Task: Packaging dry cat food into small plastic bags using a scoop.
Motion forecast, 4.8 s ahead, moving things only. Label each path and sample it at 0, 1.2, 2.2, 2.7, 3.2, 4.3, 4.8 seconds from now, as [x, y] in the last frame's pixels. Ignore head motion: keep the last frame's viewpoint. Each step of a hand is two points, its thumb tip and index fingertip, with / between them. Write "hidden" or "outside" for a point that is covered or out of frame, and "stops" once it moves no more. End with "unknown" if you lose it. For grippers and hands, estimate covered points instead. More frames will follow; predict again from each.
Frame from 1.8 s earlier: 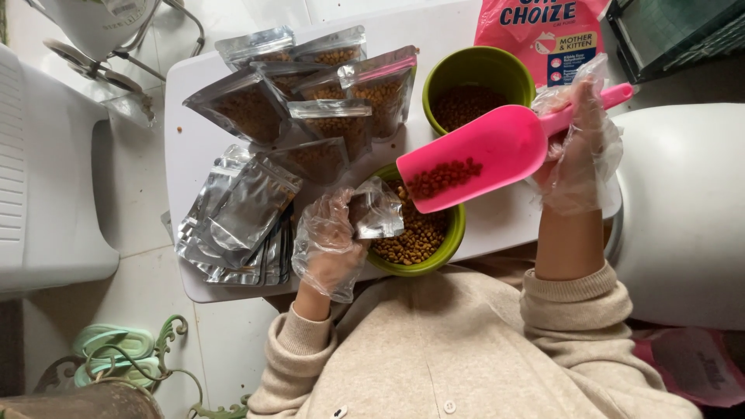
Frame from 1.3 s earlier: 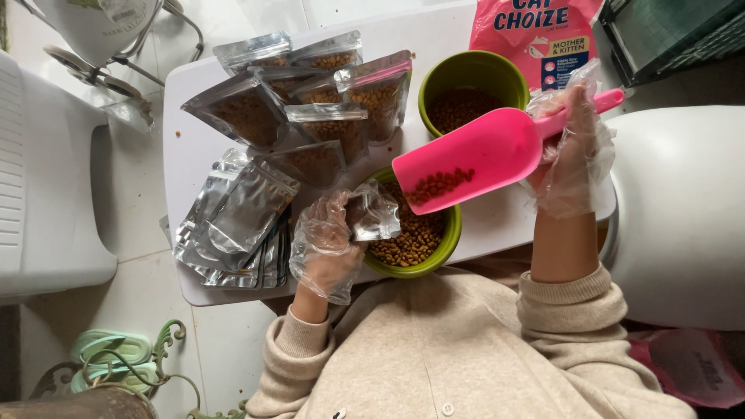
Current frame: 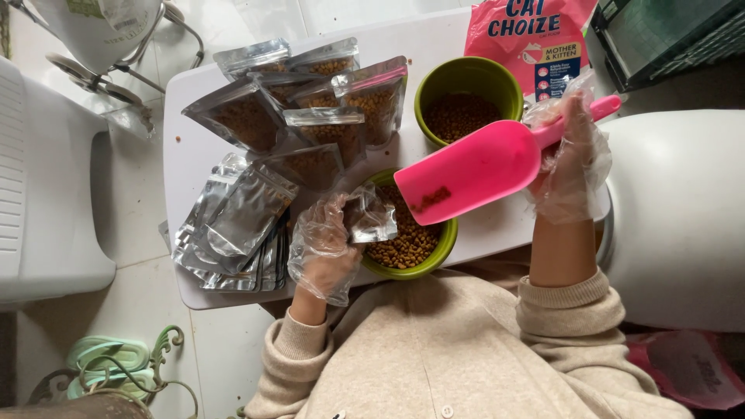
pink plastic scoop: [497, 161] [396, 194] stops
clear-front foil zip pouch: [368, 218] [336, 230] [415, 156] [417, 176] [393, 162] [424, 148] [426, 146]
left hand: [361, 243]/[337, 202] [360, 239]/[324, 202] [430, 202]/[401, 167] [405, 213]/[399, 208] [402, 210]/[392, 197] [418, 212]/[402, 191] [418, 207]/[398, 218]
right hand: [574, 100]/[557, 121] [418, 208]/[428, 182] [411, 172]/[412, 185] [416, 186]/[426, 203] [434, 195]/[424, 191] [431, 174]/[437, 182] [413, 187]/[421, 204]

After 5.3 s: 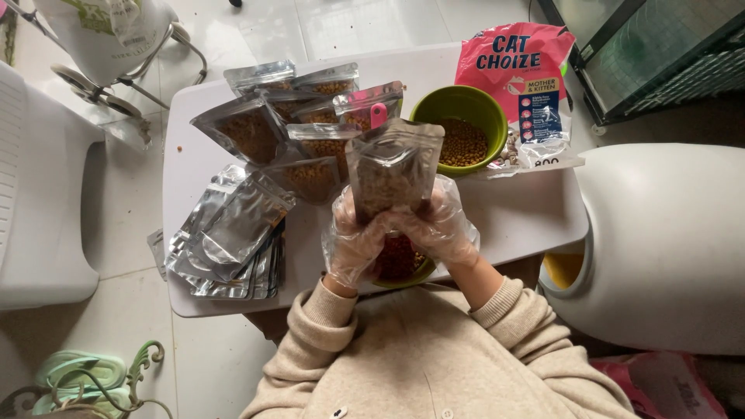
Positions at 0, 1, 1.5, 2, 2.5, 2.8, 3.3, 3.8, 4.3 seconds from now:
clear-front foil zip pouch: [393, 171] [386, 172] [397, 176] [400, 172] [391, 175] [394, 173] [400, 164] [405, 167] [415, 173]
left hand: [393, 205]/[387, 209] [358, 195]/[360, 182] [372, 195]/[372, 181] [383, 205]/[372, 178] [369, 183]/[366, 168] [366, 188]/[366, 170] [416, 223]/[401, 182] [401, 215]/[401, 183] [386, 191]/[397, 184]
right hand: [393, 200]/[402, 211] [427, 173]/[410, 205] [424, 178]/[415, 206] [423, 180]/[412, 191] [428, 180]/[418, 204] [433, 180]/[415, 200] [416, 183]/[415, 198] [407, 196]/[405, 196] [394, 193]/[402, 190]

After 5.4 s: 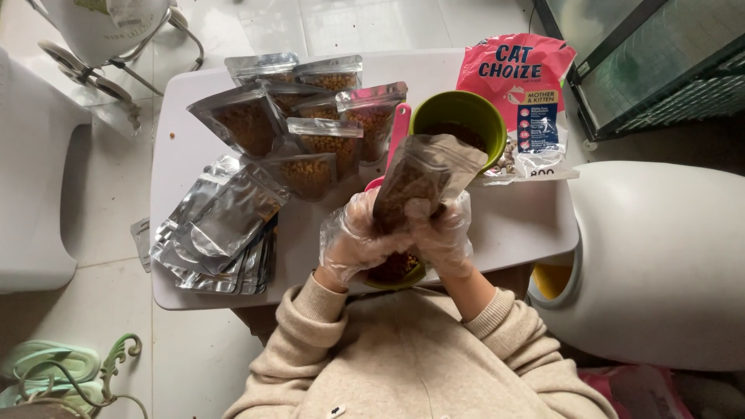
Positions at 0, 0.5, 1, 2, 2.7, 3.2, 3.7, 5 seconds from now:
clear-front foil zip pouch: [421, 183] [399, 172] [402, 171] [415, 188] [386, 183] [388, 187] [388, 178] [411, 177]
left hand: [414, 227]/[404, 216] [407, 217]/[393, 205] [404, 213]/[396, 186] [421, 220]/[408, 214] [359, 209]/[345, 182] [366, 205]/[359, 191] [366, 201]/[366, 198] [417, 224]/[386, 200]
right hand: [417, 196]/[412, 202] [390, 206]/[398, 196] [439, 182]/[447, 212] [424, 189]/[416, 213] [419, 190]/[405, 218] [415, 177]/[403, 207] [411, 186]/[406, 208] [413, 186]/[416, 181]

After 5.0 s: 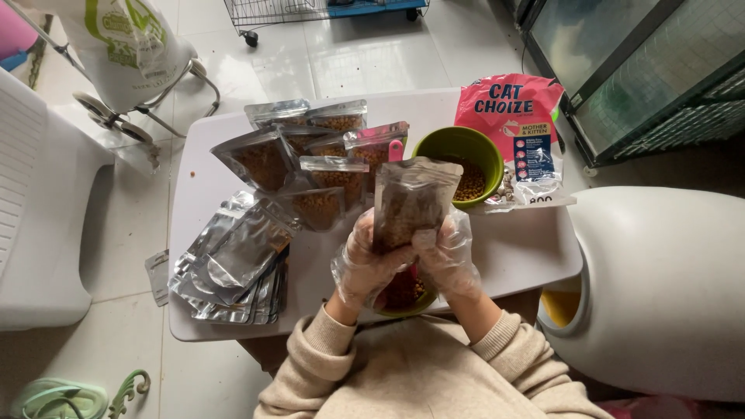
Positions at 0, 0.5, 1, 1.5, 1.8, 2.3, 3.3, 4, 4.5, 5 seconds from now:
pink plastic scoop: [397, 229] [397, 229] [397, 229] [397, 229] [397, 229] [397, 229] [397, 229] [397, 229] [397, 229] [406, 139]
clear-front foil zip pouch: [412, 206] [413, 210] [406, 208] [406, 212] [407, 211] [408, 211] [405, 208] [352, 214] [336, 239] [356, 235]
left hand: [419, 250]/[390, 228] [418, 245]/[396, 229] [408, 239]/[390, 223] [389, 222]/[386, 219] [372, 221]/[381, 212] [367, 226]/[376, 216] [385, 219]/[383, 203] [396, 236]/[346, 186] [350, 263]/[324, 215] [370, 238]/[350, 218]
right hand: [415, 214]/[417, 210] [452, 202]/[443, 199] [420, 221]/[420, 204] [438, 208]/[441, 233] [439, 203]/[447, 230] [446, 211]/[443, 233] [429, 215]/[425, 226] [377, 259]/[389, 254] [411, 179]/[411, 165] [431, 172]/[431, 178]

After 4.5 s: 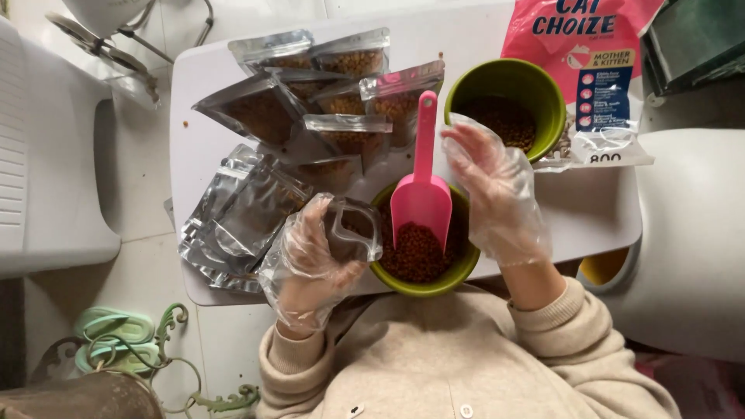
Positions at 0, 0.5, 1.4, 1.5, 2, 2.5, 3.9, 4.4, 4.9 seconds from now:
pink plastic scoop: [421, 192] [482, 187] [475, 200] [460, 206] [455, 226] [464, 231] [560, 202] [559, 204] [553, 210]
clear-front foil zip pouch: [349, 232] [373, 221] [375, 222] [374, 221] [376, 221] [370, 221] [384, 227] stops
left hand: [367, 265]/[334, 199] [391, 228]/[366, 196] [386, 233]/[361, 191] [393, 234]/[361, 191] [402, 232]/[365, 188] [382, 249]/[345, 197] [377, 249]/[363, 201] stops
right hand: [446, 158]/[447, 138] [475, 154]/[476, 163] [499, 145]/[502, 163] [479, 154]/[480, 169] [492, 190]/[505, 199] [548, 174]/[538, 210] [713, 168]/[667, 208] [724, 172]/[674, 207] [743, 187]/[674, 218]

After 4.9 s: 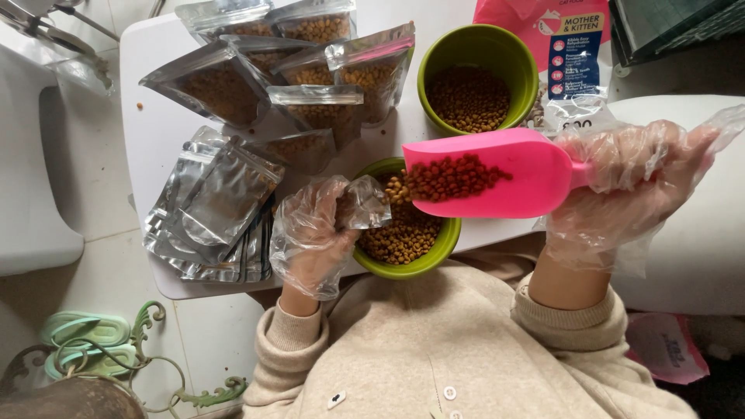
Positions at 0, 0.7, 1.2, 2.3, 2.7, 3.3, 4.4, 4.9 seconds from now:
pink plastic scoop: [531, 173] [525, 179] [507, 218] [477, 346] stops
clear-front foil zip pouch: [361, 205] [362, 205] [361, 206] [377, 218] [365, 192] [392, 173] [422, 143] [410, 143]
left hand: [357, 226]/[341, 181] [360, 221]/[344, 180] [359, 227]/[347, 189] [422, 234]/[357, 171] [415, 205]/[324, 152] [367, 200]/[383, 157] [419, 148]/[418, 125] [424, 162]/[419, 136]
right hand: [712, 143]/[647, 179] [707, 148]/[631, 188] [589, 134]/[567, 174] [481, 152]/[540, 124] [405, 250]/[408, 229] [439, 183]/[428, 205] [448, 132]/[434, 167] [474, 131]/[453, 136]

